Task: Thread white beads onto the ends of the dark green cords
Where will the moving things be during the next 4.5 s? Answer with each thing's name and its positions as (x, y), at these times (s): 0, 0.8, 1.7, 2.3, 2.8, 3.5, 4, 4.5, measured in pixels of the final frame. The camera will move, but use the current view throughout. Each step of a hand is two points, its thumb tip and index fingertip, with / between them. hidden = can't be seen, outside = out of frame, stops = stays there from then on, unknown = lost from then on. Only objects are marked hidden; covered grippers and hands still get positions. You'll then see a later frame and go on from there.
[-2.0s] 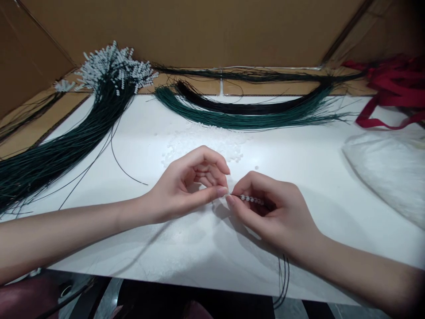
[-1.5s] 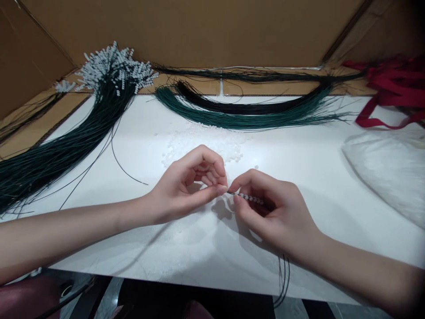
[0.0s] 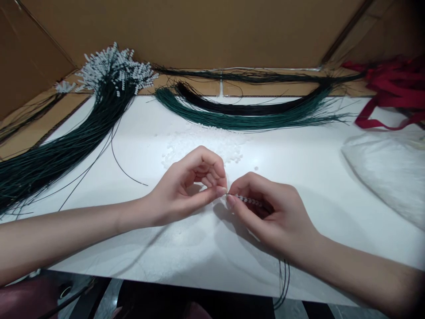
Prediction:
left hand: (226, 197)/(223, 179) (209, 163)/(214, 162) (216, 179)/(221, 177) (221, 197)/(226, 178) (224, 197)/(231, 183) (223, 196)/(230, 181) (221, 196)/(230, 182) (221, 197)/(232, 187)

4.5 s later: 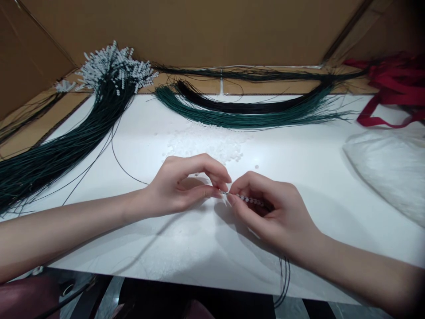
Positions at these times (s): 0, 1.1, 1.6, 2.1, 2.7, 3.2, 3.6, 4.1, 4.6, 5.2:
dark green cords with white beads: (254, 201) (253, 201) (252, 201) (252, 199) (252, 202) (251, 203) (251, 205) (251, 206) (247, 212) (245, 205)
left hand: (222, 196)/(233, 185) (222, 196)/(232, 184) (219, 192)/(232, 179) (214, 189)/(231, 176) (219, 192)/(236, 175) (221, 197)/(236, 179) (221, 201)/(235, 182) (220, 199)/(227, 181) (220, 196)/(224, 175) (215, 187)/(222, 172)
right hand: (233, 200)/(236, 207) (233, 200)/(235, 207) (232, 195)/(234, 192) (232, 195)/(236, 191) (230, 197)/(236, 194) (230, 200)/(232, 196) (234, 205)/(236, 208) (232, 205)/(235, 209) (234, 212)/(231, 201) (227, 200)/(228, 193)

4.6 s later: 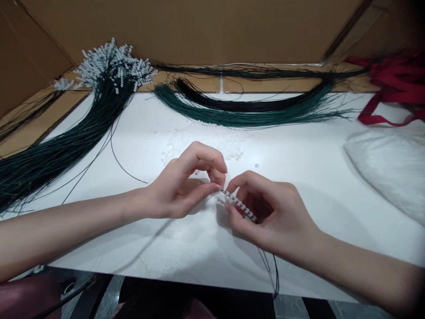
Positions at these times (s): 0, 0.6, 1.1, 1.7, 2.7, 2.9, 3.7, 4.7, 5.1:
dark green cords with white beads: (246, 211) (245, 204) (249, 212) (251, 213) (252, 214) stops
left hand: (219, 195)/(223, 174) (215, 185)/(221, 171) (217, 189)/(223, 181) (219, 191)/(225, 180) (218, 194)/(226, 173) (209, 169)/(215, 154) (197, 161)/(210, 151) (222, 186)/(241, 176) (223, 189)/(242, 173)
right hand: (233, 210)/(230, 200) (226, 198)/(227, 192) (228, 197)/(227, 202) (232, 197)/(231, 206) (232, 198)/(233, 206) (233, 196)/(233, 204) (232, 198)/(232, 204) (231, 199)/(233, 205) (231, 200)/(235, 208)

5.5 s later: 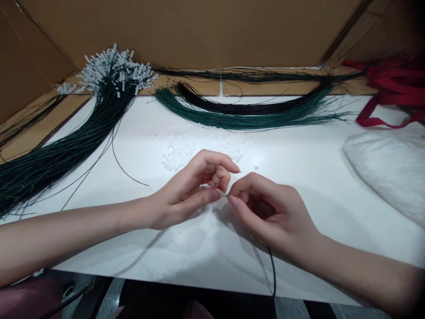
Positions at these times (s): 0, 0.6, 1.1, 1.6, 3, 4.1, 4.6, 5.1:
left hand: (222, 194)/(239, 173) (224, 197)/(237, 173) (223, 198)/(236, 173) (224, 196)/(234, 169) (226, 198)/(232, 173) (218, 196)/(233, 181) stops

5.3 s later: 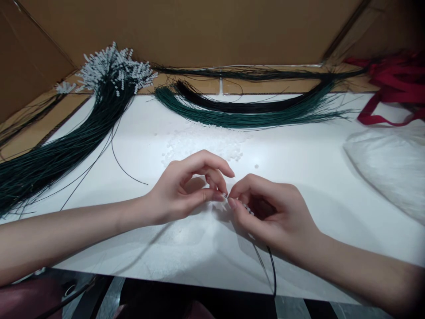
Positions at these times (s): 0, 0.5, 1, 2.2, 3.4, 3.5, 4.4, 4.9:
left hand: (224, 198)/(232, 177) (226, 197)/(232, 177) (226, 200)/(232, 176) (223, 196)/(234, 185) (224, 201)/(236, 192) (224, 200)/(236, 193) (218, 192)/(231, 177) (221, 199)/(234, 179)
right hand: (232, 203)/(236, 211) (232, 204)/(236, 212) (231, 204)/(237, 211) (234, 204)/(236, 213) (235, 206)/(247, 217) (233, 206)/(243, 217) (231, 196)/(233, 194) (228, 198)/(229, 201)

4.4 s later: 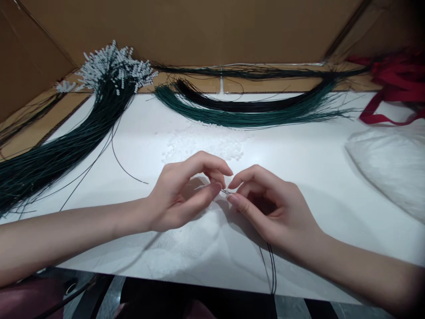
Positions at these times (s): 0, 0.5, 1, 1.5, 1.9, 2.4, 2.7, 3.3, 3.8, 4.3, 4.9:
dark green cords with white beads: (252, 215) (251, 217) (252, 217) (251, 217) (252, 216) (252, 217) (251, 217) (252, 224) (253, 228) (251, 229) (250, 234)
left hand: (218, 191)/(232, 177) (222, 198)/(235, 178) (225, 199)/(234, 181) (226, 201)/(231, 169) (228, 199)/(228, 166) (225, 199)/(223, 163) (224, 191)/(226, 159) (219, 174)/(228, 165) (227, 189)/(239, 178) (229, 193)/(247, 193) (228, 201)/(252, 186)
right hand: (232, 196)/(234, 194) (229, 197)/(229, 200) (229, 201)/(232, 206) (230, 199)/(231, 202) (230, 199)/(234, 204) (230, 199)/(235, 204) (231, 199)/(234, 204) (225, 195)/(228, 202) (224, 201)/(231, 204) (221, 197)/(232, 203) (220, 213)/(231, 197)

